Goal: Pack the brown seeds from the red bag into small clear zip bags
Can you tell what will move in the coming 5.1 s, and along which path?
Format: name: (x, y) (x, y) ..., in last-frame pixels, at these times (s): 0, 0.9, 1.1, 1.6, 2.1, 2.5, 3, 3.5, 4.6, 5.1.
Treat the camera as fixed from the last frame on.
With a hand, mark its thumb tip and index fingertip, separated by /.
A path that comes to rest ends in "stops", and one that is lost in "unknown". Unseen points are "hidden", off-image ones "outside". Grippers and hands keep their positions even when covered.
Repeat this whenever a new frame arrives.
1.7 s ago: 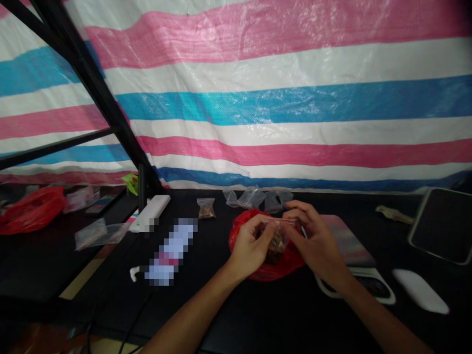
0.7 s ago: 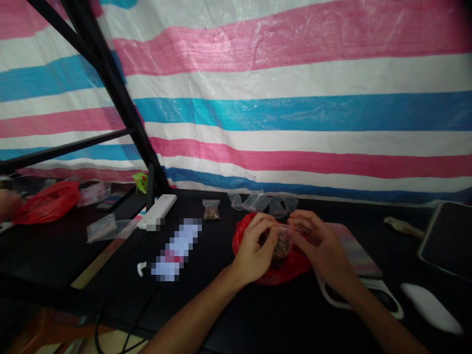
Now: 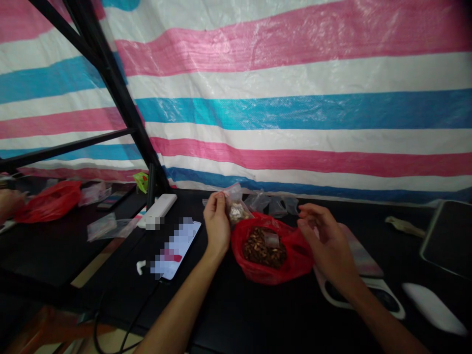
small clear zip bag of seeds: (237, 205) hidden hidden (218, 216) stops
small clear zip bag: (237, 198) (238, 197) (258, 214) (273, 225) (279, 227) (270, 232) (231, 206) (244, 224) (249, 219) (250, 220)
small clear scoop cup: (271, 240) (271, 240) (271, 240) hidden hidden hidden (272, 240) (274, 242) (278, 241) (281, 238)
left hand: (223, 194)/(229, 200) (229, 201)/(232, 197) (249, 217)/(256, 212) (269, 230)/(276, 227) (274, 233)/(280, 214) (271, 239)/(277, 214) (236, 204)/(235, 201) (265, 244)/(257, 212) (266, 232)/(263, 212) (268, 232)/(267, 214)
right hand: (300, 219)/(300, 208) (292, 225)/(285, 217) (287, 233)/(280, 220) (281, 239)/(275, 230) (293, 232)/(290, 232) (284, 243)/(275, 237) (276, 244)/(268, 236) (285, 244)/(270, 237) (283, 244)/(277, 233) (282, 242)/(280, 232)

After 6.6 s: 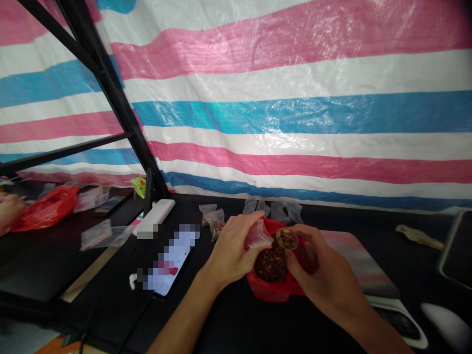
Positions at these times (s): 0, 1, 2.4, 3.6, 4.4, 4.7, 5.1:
small clear zip bag: (258, 236) (266, 245) (249, 238) (243, 228) (246, 232) (249, 232) (250, 225)
small clear scoop cup: (286, 240) (280, 248) (295, 239) (285, 259) (281, 253) (276, 252) (276, 246)
left hand: (268, 246)/(265, 215) (283, 256)/(276, 228) (267, 256)/(250, 240) (260, 235)/(255, 226) (268, 239)/(268, 233) (269, 241)/(270, 232) (255, 231)/(258, 219)
right hand: (290, 249)/(289, 231) (283, 255)/(279, 239) (299, 240)/(291, 232) (297, 263)/(291, 256) (287, 259)/(276, 250) (285, 257)/(282, 254) (285, 253)/(280, 242)

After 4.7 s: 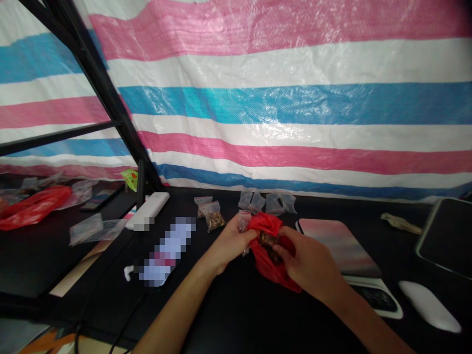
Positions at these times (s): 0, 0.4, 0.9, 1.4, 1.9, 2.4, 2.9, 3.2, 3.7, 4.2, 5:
small clear zip bag: (244, 222) (246, 216) (258, 237) (263, 243) (252, 230) (247, 239) (245, 234) (241, 231) (244, 232) (247, 228) (257, 233)
red plastic bag of seeds: (272, 251) (278, 256) (278, 256) (278, 256) (278, 256) (279, 256) (278, 252) (274, 252) (273, 251) (275, 254) (285, 262)
small clear scoop cup: (270, 240) (270, 234) (269, 235) (271, 239) (282, 237) (280, 252) (277, 242) (274, 243) (269, 240) (270, 236) (268, 230)
left hand: (264, 230)/(264, 221) (250, 221)/(254, 209) (271, 246)/(267, 233) (279, 252)/(276, 235) (264, 229)/(259, 225) (265, 253)/(251, 233) (257, 243)/(252, 231) (253, 235)/(247, 226) (254, 236)/(253, 229) (260, 232)/(253, 229) (274, 244)/(265, 232)
right hand: (278, 244)/(275, 242) (278, 240)/(274, 231) (278, 241)/(270, 228) (277, 243)/(267, 229) (288, 238)/(278, 229) (293, 259)/(280, 248) (284, 248)/(278, 237) (282, 250)/(275, 237) (273, 248)/(274, 237) (273, 244)/(271, 235) (276, 239)/(271, 223)

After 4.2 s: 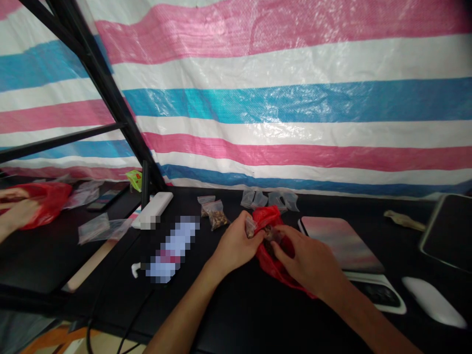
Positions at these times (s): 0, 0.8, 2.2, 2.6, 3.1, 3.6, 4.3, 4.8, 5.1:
small clear zip bag: (251, 227) (260, 231) (257, 229) (251, 227) (252, 226) (255, 232) (259, 235) stops
red plastic bag of seeds: (279, 251) (289, 260) stops
small clear scoop cup: (274, 235) (272, 228) (283, 226) (278, 245) (286, 230) (279, 231) (271, 231) stops
left hand: (263, 231)/(257, 228) (277, 242)/(268, 231) (267, 230)/(262, 223) (258, 231)/(254, 226) (267, 227)/(259, 224) (268, 237)/(262, 232) (274, 241)/(270, 229) (276, 242)/(274, 231) (278, 241)/(275, 226)
right hand: (276, 242)/(274, 234) (279, 237)/(274, 222) (289, 232)/(281, 219) (288, 252)/(273, 239) (291, 238)/(284, 223) (286, 238)/(279, 226) (287, 242)/(270, 230) (288, 240)/(274, 225) (286, 239)/(277, 223)

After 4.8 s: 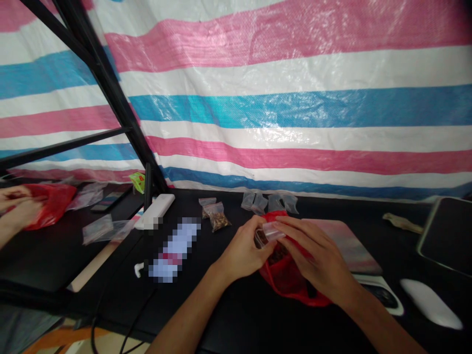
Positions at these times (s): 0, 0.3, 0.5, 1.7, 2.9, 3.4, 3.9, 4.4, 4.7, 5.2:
small clear zip bag: (260, 238) (261, 237) (261, 233) (246, 233) (259, 237) (260, 236) (254, 231) (272, 241) (323, 223) (336, 237)
red plastic bag of seeds: (288, 262) (288, 262) (288, 262) (277, 253) (283, 258) (283, 258) (283, 258) (283, 258) (288, 261) (289, 259)
small clear scoop cup: (272, 231) (273, 232) (277, 226) (272, 242) (269, 233) (266, 232) (274, 243) (277, 249) stops
left hand: (275, 243)/(273, 232) (277, 242)/(274, 227) (274, 236)/(271, 224) (253, 235)/(249, 229) (270, 242)/(269, 226) (271, 238)/(269, 222) (264, 228)/(259, 212) (286, 257)/(267, 213) (269, 234)/(270, 218) (258, 224)/(254, 212)
right hand: (286, 241)/(273, 226) (285, 240)/(275, 225) (286, 236)/(282, 221) (276, 248)/(273, 241) (279, 242)/(269, 230) (277, 239)/(271, 223) (273, 246)/(269, 226) (271, 252)/(269, 226) (319, 225)/(311, 210) (337, 246)/(319, 221)

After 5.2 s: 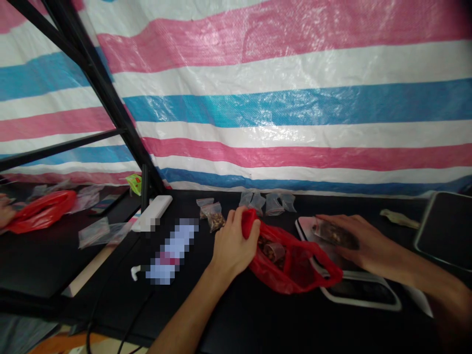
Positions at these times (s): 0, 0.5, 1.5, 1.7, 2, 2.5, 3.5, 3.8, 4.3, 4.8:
small clear zip bag: (333, 234) (332, 231) (294, 234) (282, 239) (281, 242) (284, 244) (332, 221) (331, 232) stops
red plastic bag of seeds: (286, 257) (281, 249) (276, 254) (271, 254) (270, 253) (270, 252) (281, 254) stops
left hand: (255, 223)/(251, 211) (235, 231)/(242, 205) (242, 215)/(242, 203) (241, 215)/(243, 205) (242, 215)/(245, 207) (241, 214)/(245, 208) (236, 212)/(243, 209) (233, 211)/(240, 208) stops
right hand: (334, 242)/(316, 218) (330, 227)/(320, 208) (290, 236)/(281, 217) (277, 244)/(268, 222) (277, 244)/(266, 226) (278, 241)/(268, 228) (327, 224)/(314, 206) (340, 219)/(322, 199) (359, 219)/(341, 193) (344, 228)/(321, 205)

